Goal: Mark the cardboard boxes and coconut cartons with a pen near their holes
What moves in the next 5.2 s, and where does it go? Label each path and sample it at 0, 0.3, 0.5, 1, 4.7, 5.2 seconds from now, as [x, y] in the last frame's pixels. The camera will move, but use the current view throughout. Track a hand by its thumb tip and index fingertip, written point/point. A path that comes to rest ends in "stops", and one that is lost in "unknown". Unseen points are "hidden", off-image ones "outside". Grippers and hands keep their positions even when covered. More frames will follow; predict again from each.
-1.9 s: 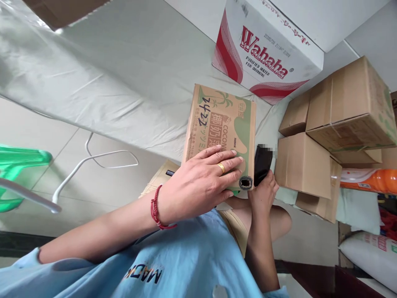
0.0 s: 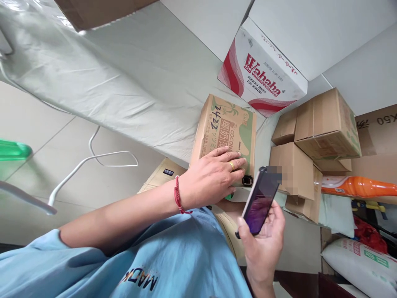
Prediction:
coconut carton without a handwritten number: [327, 124] [327, 124] [327, 124] [327, 124] [331, 142] [247, 145]
black smartphone: [259, 203] [270, 191] [259, 185] [259, 174] stops
left hand: [237, 189]/[243, 176] [234, 188]/[244, 175] [239, 180]/[244, 174] [166, 156]/[165, 164] [315, 129]/[303, 143] [217, 162]/[208, 162]
right hand: [242, 213]/[270, 199] [257, 196]/[277, 191] [248, 191]/[263, 186] [251, 176]/[265, 174] [353, 156]/[342, 148] [256, 199]/[267, 170]

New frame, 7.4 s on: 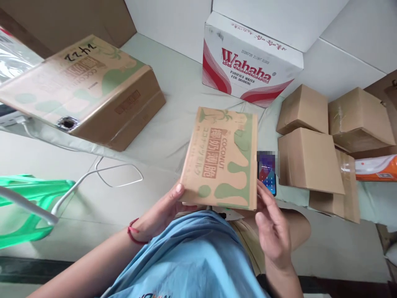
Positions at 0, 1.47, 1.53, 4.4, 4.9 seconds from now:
coconut carton without a handwritten number: [220, 159] [223, 160] [224, 160] [255, 174] [249, 169]
left hand: [179, 185]/[203, 183] [193, 182]/[205, 172] [194, 184]/[205, 172] [253, 237]/[245, 193] [209, 180]/[239, 162]
right hand: [257, 213]/[258, 186] [264, 202]/[256, 186] [264, 201]/[256, 184] unknown

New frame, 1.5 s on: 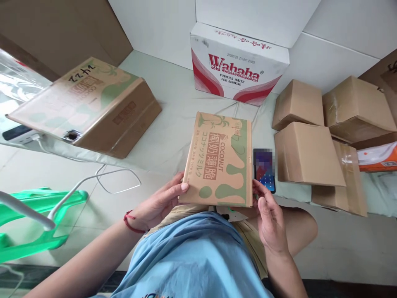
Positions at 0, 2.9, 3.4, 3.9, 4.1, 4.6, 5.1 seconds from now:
coconut carton without a handwritten number: [218, 160] [233, 167] [227, 163] [228, 166] [225, 167] [225, 163] [223, 163]
clear pen with black grip: hidden hidden hidden hidden [202, 39] [239, 68] [231, 67]
left hand: [188, 184]/[201, 173] [230, 226]/[224, 186] [193, 177]/[217, 157] [191, 182]/[217, 165] [189, 184]/[217, 161] [192, 185]/[220, 161] [191, 183]/[218, 163]

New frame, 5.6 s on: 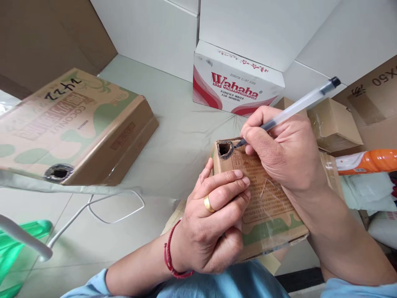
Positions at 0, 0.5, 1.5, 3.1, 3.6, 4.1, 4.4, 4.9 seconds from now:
coconut carton without a handwritten number: [259, 199] [257, 199] [257, 195] [285, 210] [282, 243] [241, 239] [274, 263] outside
black smartphone: hidden hidden hidden hidden [335, 267] [283, 261] [279, 276] [276, 288]
clear pen with black grip: [287, 113] [286, 113] [349, 107] hidden hidden hidden hidden hidden
left hand: [226, 222]/[259, 199] [227, 221]/[256, 203] [226, 218]/[253, 201] [272, 269]/[275, 225] [266, 289]/[274, 288] [255, 297]/outside outside outside
right hand: [237, 129]/[251, 144] [239, 124]/[245, 138] [320, 98]/[310, 101] [268, 208]/[279, 200] outside/[364, 288] outside outside outside

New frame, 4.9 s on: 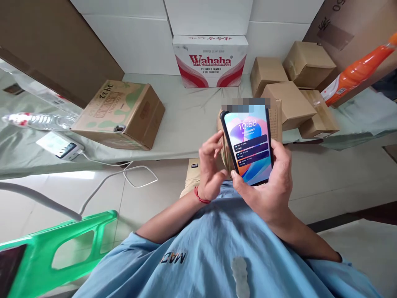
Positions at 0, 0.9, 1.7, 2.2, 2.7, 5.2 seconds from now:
coconut carton without a handwritten number: [250, 137] [250, 139] [248, 138] [255, 138] [225, 126] [201, 102]
black smartphone: [248, 144] [248, 143] [277, 140] [310, 138] [264, 130] [255, 120]
left hand: [231, 170]/[225, 147] [246, 136]/[225, 117] [246, 127]/[227, 111] [243, 132]/[228, 115] [202, 109]/[216, 115] [180, 120]/[181, 123]
right hand: [233, 171]/[268, 139] [233, 170]/[278, 144] [250, 171]/[293, 141] [291, 160]/[311, 142] [266, 146]/[259, 128] [225, 106]/[223, 115]

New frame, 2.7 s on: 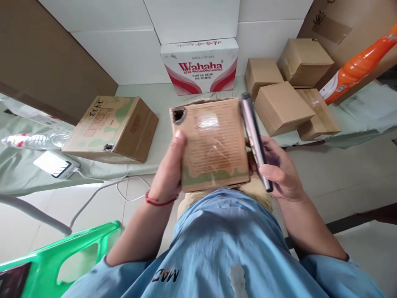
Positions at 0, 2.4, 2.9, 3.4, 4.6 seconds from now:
coconut carton without a handwritten number: [211, 145] [192, 112] [188, 117] [187, 119] [160, 99]
black smartphone: [256, 142] [249, 127] stops
left hand: [183, 129]/[202, 131] [170, 134]/[172, 135] unknown
right hand: [254, 168]/[249, 142] [216, 115]/[217, 122] [212, 124]/[211, 124] [213, 124]/[210, 125] [180, 97]/[181, 110]

